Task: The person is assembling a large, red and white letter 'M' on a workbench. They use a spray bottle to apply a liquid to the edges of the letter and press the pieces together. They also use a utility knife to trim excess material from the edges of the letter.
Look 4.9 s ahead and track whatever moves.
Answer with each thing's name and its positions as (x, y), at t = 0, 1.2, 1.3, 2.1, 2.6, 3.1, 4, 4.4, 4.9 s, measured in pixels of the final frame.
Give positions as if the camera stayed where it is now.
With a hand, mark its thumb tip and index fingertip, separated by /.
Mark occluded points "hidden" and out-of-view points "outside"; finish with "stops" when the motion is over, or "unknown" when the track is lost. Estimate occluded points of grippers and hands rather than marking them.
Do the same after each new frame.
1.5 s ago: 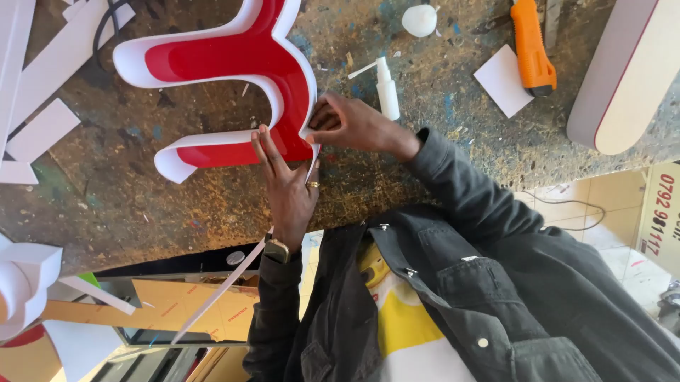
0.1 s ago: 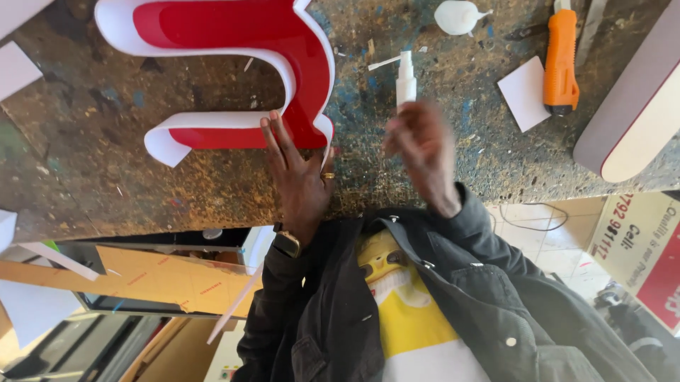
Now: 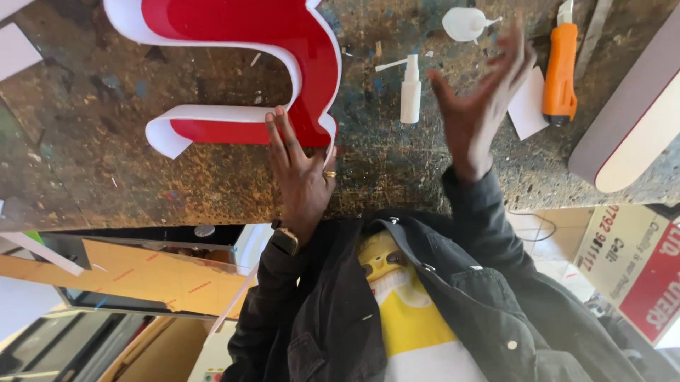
white squeeze glue bottle: (465, 23) (336, 122) (337, 122) (401, 78) (433, 19) stops
long white plastic edging strip: (253, 276) (255, 264) (258, 262) (257, 263) (237, 316) (316, 244) (333, 218) (337, 211) (338, 210)
left hand: (331, 148)/(329, 121) (322, 149)/(318, 141) (324, 153)/(319, 141) (341, 155)/(327, 160) (345, 149)/(337, 146) (349, 148)/(334, 158) (316, 116)/(317, 90) (335, 111)/(317, 105) (351, 132)/(318, 124)
right hand: (435, 70)/(488, 46) (309, 140)/(311, 122) (312, 141)/(313, 122) (364, 97)/(395, 56) (394, 101)/(401, 100) (355, 171)/(339, 171) (318, 187)/(344, 155) (327, 181)/(352, 144) (351, 145)/(345, 171)

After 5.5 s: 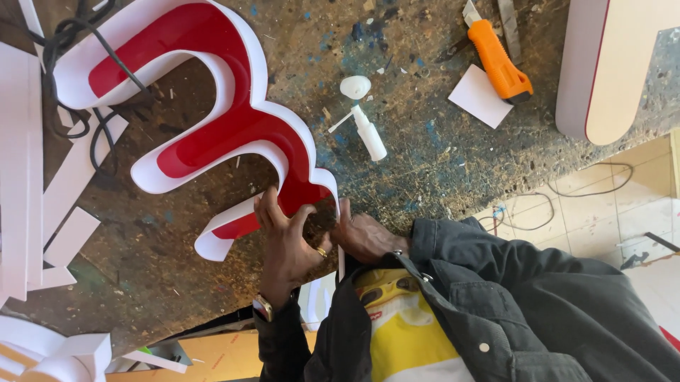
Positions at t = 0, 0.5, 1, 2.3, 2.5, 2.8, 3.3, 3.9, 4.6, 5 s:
small white spray bottle with long nozzle: (369, 135) (369, 135) (369, 135) (369, 135) (369, 135) (369, 135) (369, 135) (383, 129) hidden hidden
long white plastic edging strip: (341, 263) (338, 263) (331, 271) (323, 267) (323, 267) (303, 284) (295, 292) (304, 282) (311, 275) (313, 282)
left hand: (329, 237)/(309, 216) (347, 243)/(310, 216) (338, 233)/(310, 221) (337, 227)/(307, 210) (344, 242)/(309, 213) (326, 226)/(313, 217) (319, 224)/(312, 223) (324, 232)/(318, 221) (333, 236)/(321, 214) (336, 237)/(322, 216)
right hand: (333, 206)/(340, 217) (332, 220)/(339, 214) (325, 224)/(337, 201) (317, 219)/(339, 185) (324, 216)/(339, 184) (310, 207)/(328, 198) (359, 135)/(384, 118) (362, 162)/(365, 145) (290, 190)/(343, 181) (308, 186)/(342, 172)

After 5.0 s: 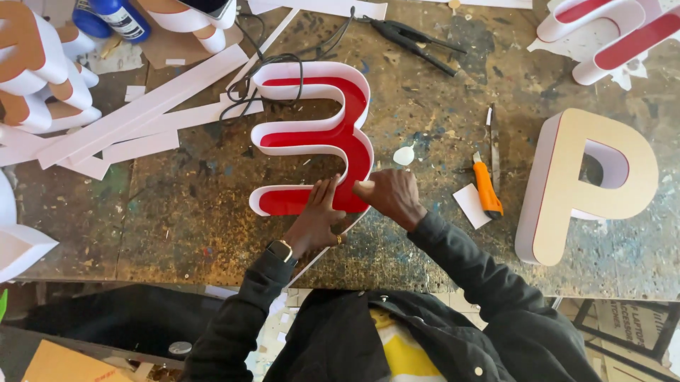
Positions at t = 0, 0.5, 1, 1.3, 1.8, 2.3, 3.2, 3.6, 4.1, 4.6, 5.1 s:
long white plastic edging strip: (303, 271) (313, 264) (326, 267) (326, 269) (327, 265) (324, 263) (316, 249) (316, 253) (314, 253) (313, 241) (252, 266)
left hand: (346, 238)/(342, 221) (343, 237)/(348, 211) (351, 181)/(382, 167) (352, 179)/(375, 174) (356, 173)/(384, 164) (389, 136)/(376, 142) (391, 141)/(372, 150) (391, 142)/(372, 151) (391, 140)/(372, 150) (391, 143)/(373, 150) (391, 162)/(382, 166)
right hand: (355, 185)/(377, 194) (351, 216)/(367, 245) (354, 214)/(356, 230) (357, 218)/(362, 224) (359, 214)/(362, 220) (365, 208)/(361, 214) (362, 200)/(367, 206) (368, 199)/(362, 213) (358, 203)/(363, 210) (361, 198)/(365, 203) (370, 215)/(364, 221)

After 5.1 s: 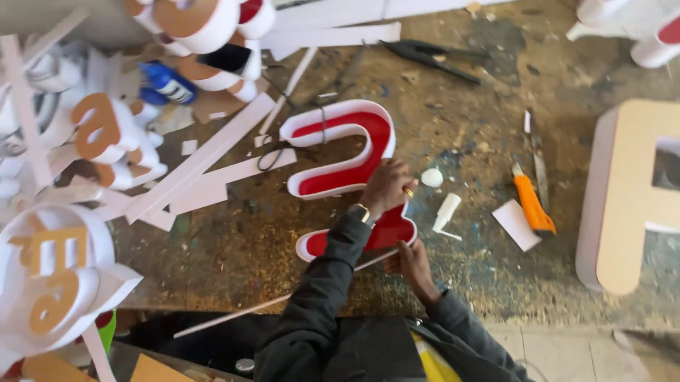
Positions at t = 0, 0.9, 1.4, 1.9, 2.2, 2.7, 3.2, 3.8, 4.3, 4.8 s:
long white plastic edging strip: (285, 298) (310, 313) (295, 309) (291, 307) (285, 267) (308, 286) (313, 277) (313, 273) (302, 276) (308, 275)
left hand: (415, 183)/(406, 187) (428, 196)/(420, 184) (375, 252)/(364, 217) (365, 271)/(371, 263) (367, 261)/(368, 257) (398, 254)/(396, 248) (399, 253)/(394, 246) (400, 250)/(391, 245) (398, 246)/(390, 244) (398, 244)/(391, 241)
right hand: (398, 239)/(394, 243) (405, 247)/(403, 257) (443, 260)/(433, 250) (419, 236)/(416, 233) (419, 233)/(419, 234) (432, 218)/(420, 221) (429, 224)/(423, 226) (428, 238)/(424, 230) (422, 237)/(422, 227) (434, 225)/(424, 227)

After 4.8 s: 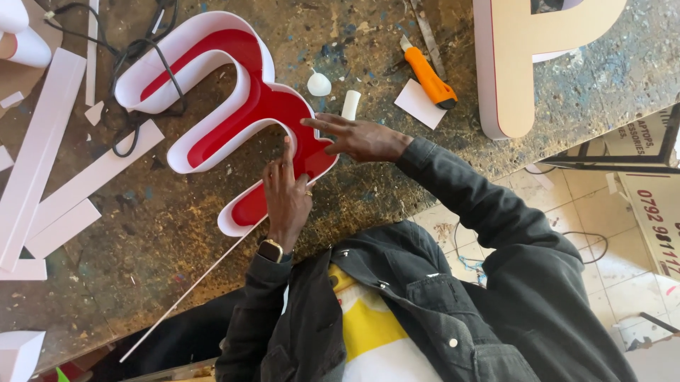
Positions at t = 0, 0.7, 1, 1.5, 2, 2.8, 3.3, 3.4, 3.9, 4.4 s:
white squeeze glue bottle: (319, 84) (319, 84) (319, 84) (319, 84) (326, 84) (331, 141) (316, 151) (318, 150) (314, 145) (345, 50)
long white plastic edging strip: (223, 257) (224, 257) (215, 258) (214, 260) (203, 257) (189, 245) (188, 246) (187, 248) (186, 251) (187, 260)
left hand: (312, 181)/(305, 180) (314, 179)/(307, 179) (315, 181)/(309, 179) (310, 178)/(304, 180) (307, 176)/(302, 179) (306, 174)/(300, 165) (309, 176)/(301, 166) (309, 175)/(301, 166) (308, 179)/(299, 167) (304, 175)/(295, 174)
right hand: (342, 146)/(332, 152) (347, 147)/(336, 155) (342, 146)/(336, 156) (347, 113)/(327, 110) (313, 102)/(314, 81) (309, 147)/(316, 135) (294, 158)/(305, 147) (298, 159)/(308, 146) (300, 153)/(305, 140) (336, 54)/(356, 24)

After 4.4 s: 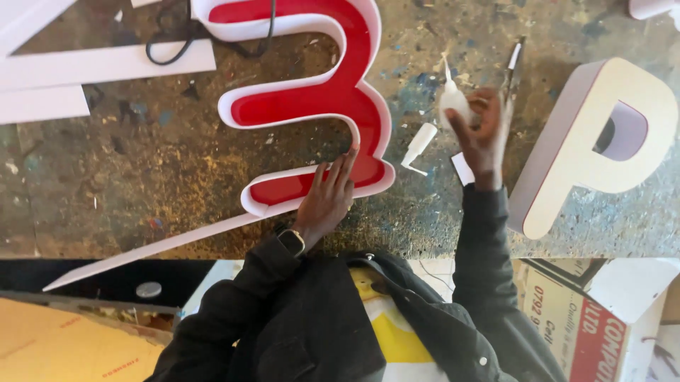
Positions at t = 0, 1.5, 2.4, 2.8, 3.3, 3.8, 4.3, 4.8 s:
white squeeze glue bottle: (454, 104) (441, 96) stops
small white spray bottle with long nozzle: (420, 143) (381, 140) (447, 139) stops
long white plastic edging strip: (207, 230) (201, 243) (204, 232) (205, 230) (206, 232) (212, 232) (210, 229) (217, 231)
right hand: (448, 105)/(478, 89) (376, 142)/(397, 158) (389, 184)/(370, 177) (384, 186)/(367, 175) (384, 184)/(369, 173) (381, 185)/(364, 173) (381, 184)/(364, 172) (407, 186)/(388, 167)

